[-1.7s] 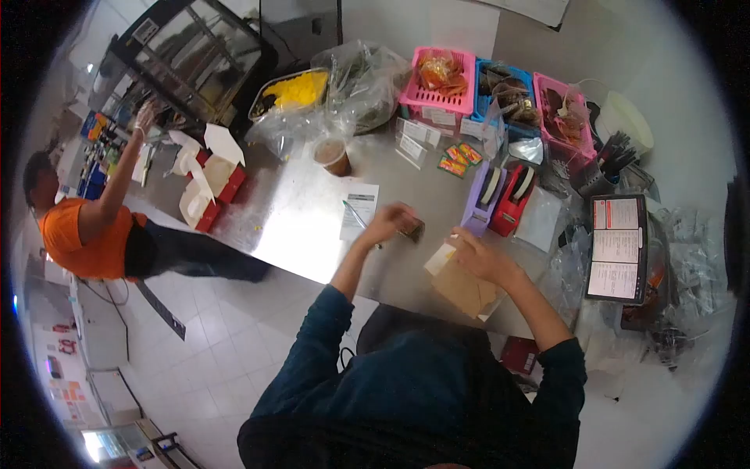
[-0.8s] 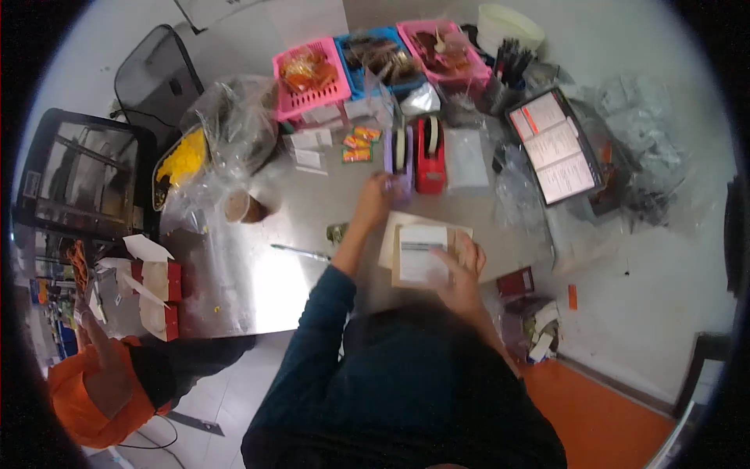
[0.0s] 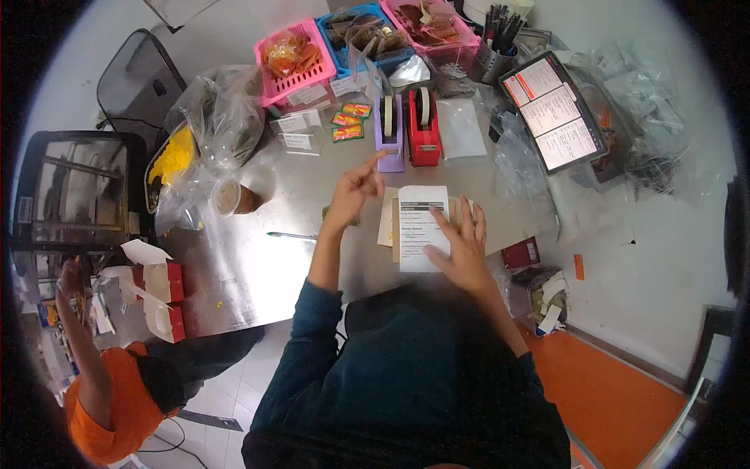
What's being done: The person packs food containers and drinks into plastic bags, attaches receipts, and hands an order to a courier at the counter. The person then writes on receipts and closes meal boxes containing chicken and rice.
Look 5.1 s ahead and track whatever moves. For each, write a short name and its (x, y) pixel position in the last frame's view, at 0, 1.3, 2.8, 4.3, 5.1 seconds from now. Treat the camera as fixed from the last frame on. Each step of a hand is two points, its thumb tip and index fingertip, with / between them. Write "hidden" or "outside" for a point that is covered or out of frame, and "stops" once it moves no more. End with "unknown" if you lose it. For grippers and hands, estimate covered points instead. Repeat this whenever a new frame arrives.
white printed receipt: (423, 229) (441, 226) (408, 202) stops
brown paper packet: (429, 231) (441, 229) (415, 201) stops
closed cream food box: (391, 219) (410, 221) (415, 212) stops
lidded cup of brown drink: (236, 198) (237, 199) (515, 193) (488, 201) (507, 213)
small clear plastic bag: hidden hidden (546, 153) (537, 224) (516, 214)
left hand: (382, 183)/(384, 156) (242, 187)/(212, 178) (512, 191)/(482, 159) (502, 212)/(458, 201) (523, 216)/(481, 207)
right hand: (428, 249)/(435, 212) (440, 256)/(467, 219) (560, 130)/(564, 117) (554, 223)/(548, 213) (514, 198)/(507, 192)

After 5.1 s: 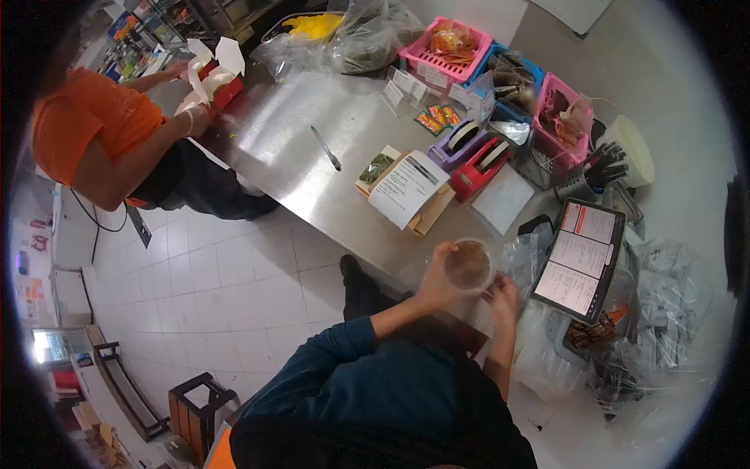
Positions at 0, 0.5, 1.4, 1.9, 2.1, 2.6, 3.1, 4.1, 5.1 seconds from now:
lidded cup of brown drink: (468, 266) (461, 280) (463, 272) (475, 248) (494, 245) stops
small clear plastic bag: (478, 293) (466, 288) (470, 273) (494, 259) (499, 262) (526, 265) (509, 252) (509, 247) (503, 245)
left hand: (479, 291)/(456, 248) (436, 283)/(449, 266) (449, 290)/(476, 277) (458, 273)/(470, 253) (458, 277)/(472, 266) (491, 259)/(503, 257) (481, 218)/(504, 211) (514, 234)/(523, 232) (493, 227)/(496, 222)
right hand: (488, 280)/(488, 271) (487, 263)/(485, 266) (506, 253)/(509, 241) (527, 240)/(523, 221) (534, 240)/(534, 219) (569, 239)/(583, 216) (567, 258)/(572, 249) (527, 242)/(548, 233) (532, 224)/(532, 228)

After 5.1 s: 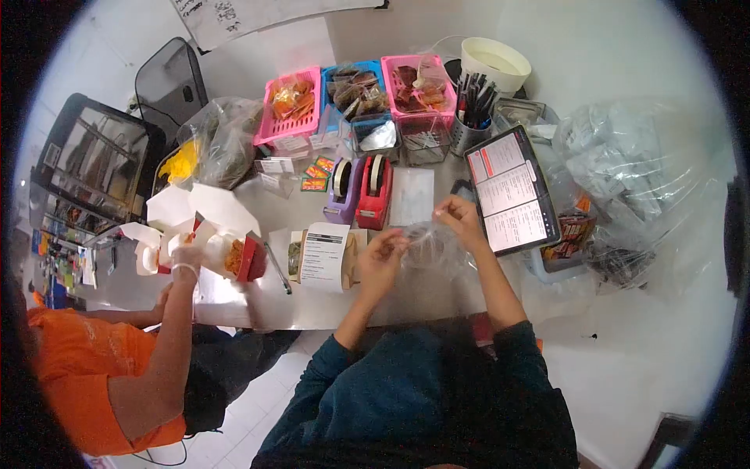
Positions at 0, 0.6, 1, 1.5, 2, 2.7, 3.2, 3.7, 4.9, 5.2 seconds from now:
large clear plastic bag: hidden hidden hidden (482, 299) (485, 333) (438, 391) (423, 407) (388, 354) (422, 269) (433, 253)
black plastic utensil: hidden hidden hidden hidden hidden hidden hidden hidden (470, 92) (523, 54)
left hand: (403, 242)/(402, 237) (415, 278)/(409, 274) (421, 253)/(413, 243) (457, 286)/(432, 252) (443, 315)/(450, 307) (402, 360)/(388, 356) (399, 372)/(382, 356) (321, 406)/(309, 390) (389, 268)/(406, 258) (388, 132)/(380, 126)
right hand: (436, 211)/(438, 214) (431, 189)/(440, 200) (462, 221)/(459, 201) (487, 283)/(481, 284) (490, 287)/(485, 275) (428, 380)/(430, 343) (425, 389)/(446, 381) (436, 329)/(434, 320) (471, 87)/(480, 84) (550, 48)/(550, 51)

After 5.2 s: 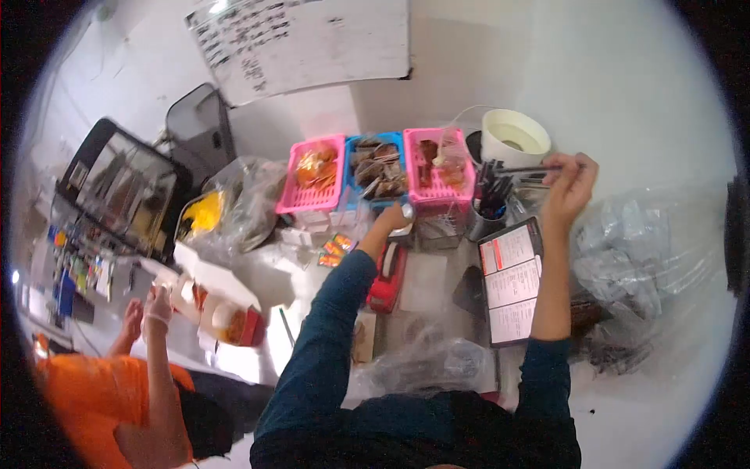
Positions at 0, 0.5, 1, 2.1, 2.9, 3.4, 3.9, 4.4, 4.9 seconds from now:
white printed receipt: (332, 332) (332, 332) (332, 332) (331, 332) (423, 387) (415, 388) (399, 382) (410, 391) (399, 397)
brown paper packet: (359, 339) (359, 339) (359, 339) (353, 335) (425, 388) (417, 388) (413, 382) hidden hidden
closed cream food box: (366, 339) (366, 339) (366, 339) (335, 334) (413, 384) (405, 386) (388, 379) (391, 384) (375, 388)
small green sauce packet: (305, 332) (305, 332) (305, 332) (303, 327) (387, 386) (378, 394) (355, 379) (361, 387) (352, 396)
large clear plastic bag: (424, 366) (424, 366) (418, 377) (406, 382) (406, 382) (402, 386) (383, 381) (394, 393) (384, 391)
black plastic utensil: (537, 169) (448, 305) (386, 374) hidden hidden hidden hidden hidden hidden
silver foil sachet: (404, 213) (401, 214) (436, 368) hidden hidden hidden hidden hidden hidden
left hand: (405, 216)/(397, 208) (389, 191)/(391, 185) (431, 411)/(438, 400) (316, 334)/(298, 313) (395, 406)/(375, 376) (353, 400)/(348, 402) (396, 413)/(416, 375) (410, 412)/(413, 376) (400, 416)/(401, 383)
right hand: (566, 157)/(566, 159) (441, 382)/(434, 372) (431, 383)/(423, 375) (329, 340)/(337, 329) (429, 396)/(428, 379) (422, 395)/(429, 374) (407, 388)/(415, 364) (426, 400)/(424, 380) (407, 371)/(409, 363)

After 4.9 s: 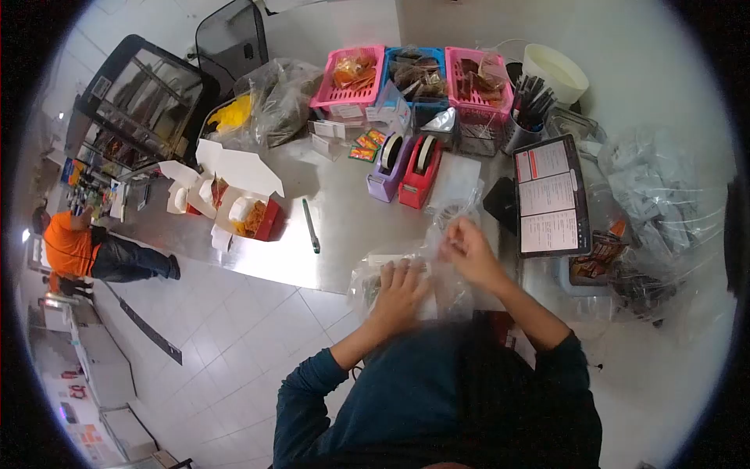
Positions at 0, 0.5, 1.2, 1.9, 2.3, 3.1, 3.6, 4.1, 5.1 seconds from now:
white printed receipt: (422, 295) (410, 280) (390, 256) (370, 238) hidden hidden hidden hidden hidden
closed cream food box: (396, 286) (352, 241) (382, 259) (367, 248) (353, 236) (353, 225) (353, 244) (366, 236) (389, 265)
small green sauce packet: (371, 290) (370, 286) (367, 281) (353, 276) hidden hidden hidden hidden hidden
large clear plastic bag: (410, 281) (361, 235) (380, 244) (374, 226) (354, 228) (337, 222) (349, 246) (362, 250) (401, 281)
left hand: (422, 316)/(429, 273) (389, 251)/(364, 219) (400, 224)/(378, 208) (320, 304)/(322, 301) (325, 186)/(302, 168) (253, 233)/(271, 224) (357, 232)/(354, 224) (374, 252)/(370, 248) (408, 307)/(421, 297)
right hand: (441, 252)/(444, 242) (363, 213)/(379, 192) (367, 194)/(354, 188) (391, 129)/(390, 118) (346, 210)/(312, 159) (390, 262)/(388, 253) (396, 294)/(395, 297) (516, 184)/(535, 168) (442, 216)/(443, 204)

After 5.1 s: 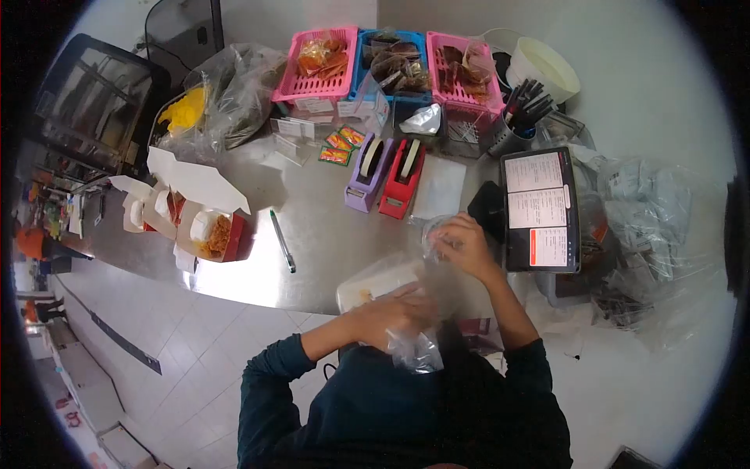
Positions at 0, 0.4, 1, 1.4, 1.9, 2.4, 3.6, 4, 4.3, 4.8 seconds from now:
closed cream food box: (382, 298) (387, 288) (418, 270) (421, 272) (425, 277) (416, 284) (417, 286) (427, 287) (440, 294) (449, 292)
lidded cup of brown drink: (443, 239) (421, 230) (422, 237) stops
small clear plastic bag: (441, 236) (421, 225) (422, 232) stops
large clear plastic bag: (396, 314) (396, 293) (418, 272) (416, 280) (413, 284) (416, 284) (419, 291) (425, 296) (429, 301) (437, 297)
thin wrapped straw: hidden hidden hidden (467, 125) (457, 237) hidden hidden hidden hidden hidden
left hand: (409, 347)/(421, 333) (420, 298)/(424, 281) (429, 284)/(442, 271) (426, 282)/(439, 273) (427, 277)/(431, 275) (418, 270)/(425, 261) (410, 287)/(404, 275) (414, 297)/(417, 282) (411, 296)/(403, 282) (417, 300)/(406, 284)
right hand: (437, 244)/(438, 231) (419, 279)/(424, 270) (467, 126)/(467, 124) (475, 120)/(476, 113) (478, 239)/(483, 235) (442, 274)/(451, 271) (424, 303)/(424, 291) (431, 308)/(433, 299) (431, 312)/(435, 303) (436, 312)/(435, 305)

